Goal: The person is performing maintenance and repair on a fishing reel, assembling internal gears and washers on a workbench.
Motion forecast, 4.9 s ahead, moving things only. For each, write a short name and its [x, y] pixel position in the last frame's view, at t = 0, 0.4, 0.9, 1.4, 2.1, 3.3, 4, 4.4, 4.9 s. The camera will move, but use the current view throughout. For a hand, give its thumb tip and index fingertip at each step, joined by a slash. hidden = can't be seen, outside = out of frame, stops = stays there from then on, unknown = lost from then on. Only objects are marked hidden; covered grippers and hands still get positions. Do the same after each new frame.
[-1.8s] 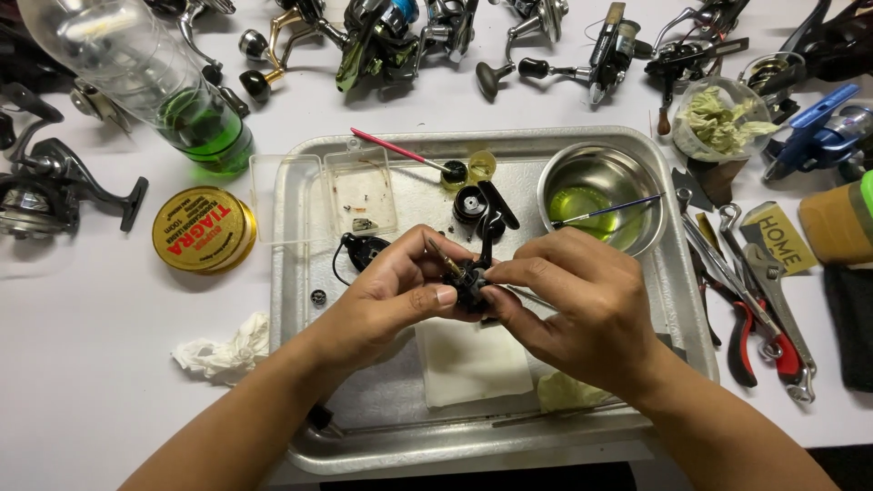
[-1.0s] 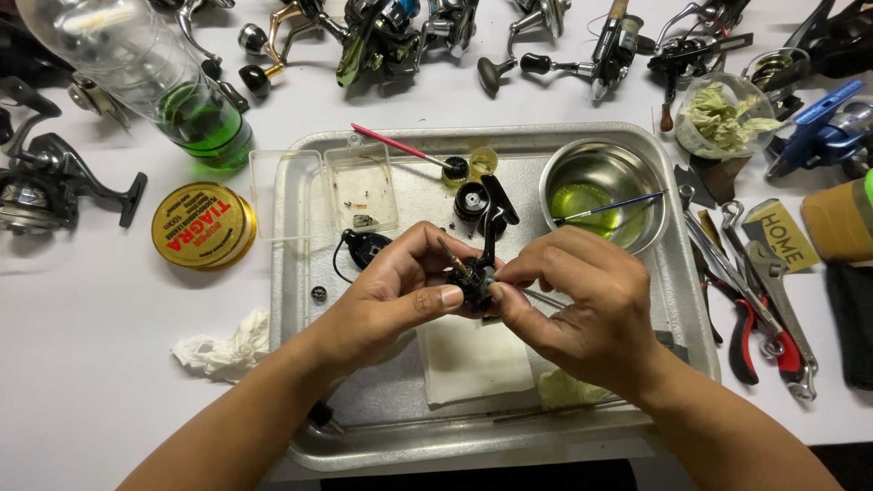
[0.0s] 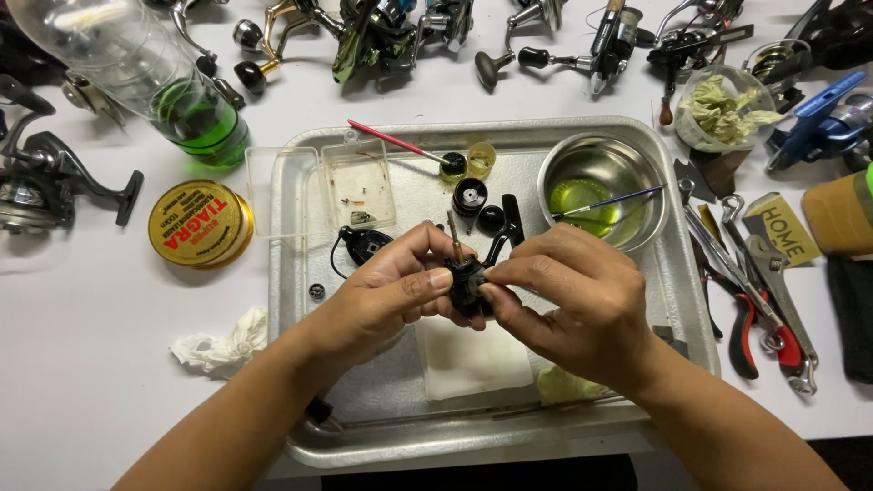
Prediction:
left hand: [446, 280]/[465, 267] [447, 285]/[464, 276] [451, 290]/[475, 284] [450, 284]/[469, 279] [450, 283]/[467, 289] [447, 276]/[465, 273] [447, 275]/[464, 269] [446, 275]/[466, 269] [450, 281]/[470, 275]
right hand: [483, 281]/[492, 277] [482, 297]/[492, 284] [490, 310]/[495, 292] [485, 300]/[492, 290] [491, 314]/[487, 299] [498, 289]/[487, 279] [487, 282]/[490, 274] [486, 286]/[492, 274] [493, 286]/[495, 281]

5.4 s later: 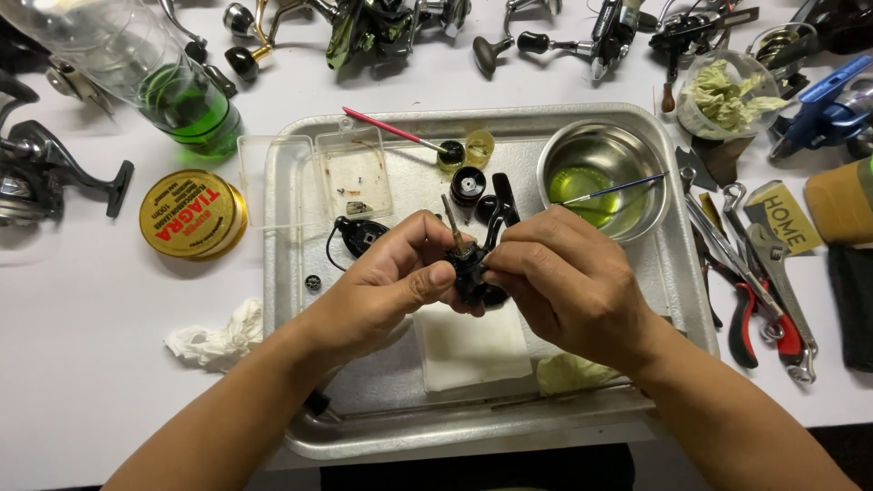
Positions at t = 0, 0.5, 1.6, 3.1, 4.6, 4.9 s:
black fishing reel body: [469, 270] [468, 281] [470, 278] [432, 232] [419, 223] [421, 221]
long thin screwdriver with red handle: [581, 391] [581, 391] [581, 391] [581, 391] [620, 344] [621, 281]
left hand: [447, 273]/[456, 258] [448, 275]/[468, 272] [445, 273]/[467, 262] [399, 227]/[421, 214] [394, 212]/[403, 211] [389, 207]/[403, 221]
right hand: [495, 269]/[496, 262] [502, 280]/[490, 275] [491, 281]/[493, 273] [602, 221]/[607, 205] [700, 361]/[669, 354] [707, 307]/[691, 285]

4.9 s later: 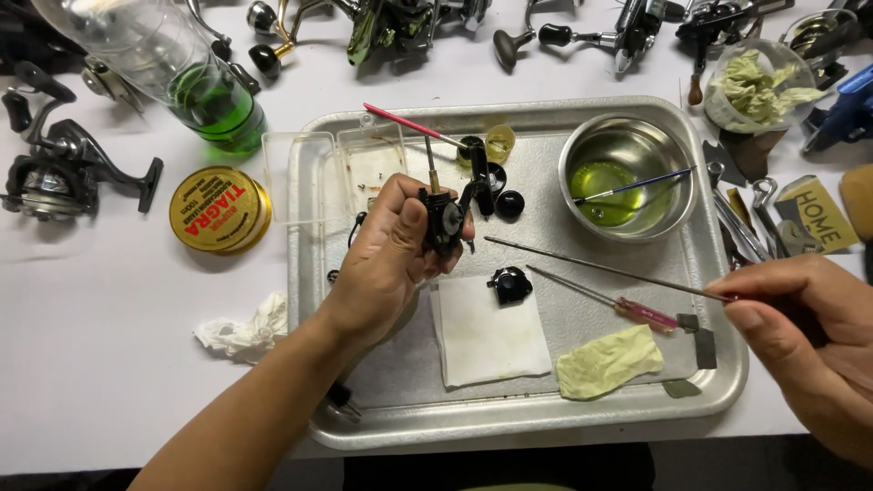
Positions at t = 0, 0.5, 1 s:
long thin screwdriver with red handle: [648, 280] [615, 277] [616, 281]
right hand: [739, 307]/[722, 284] [694, 301]/[683, 280] [694, 307]/[681, 283]

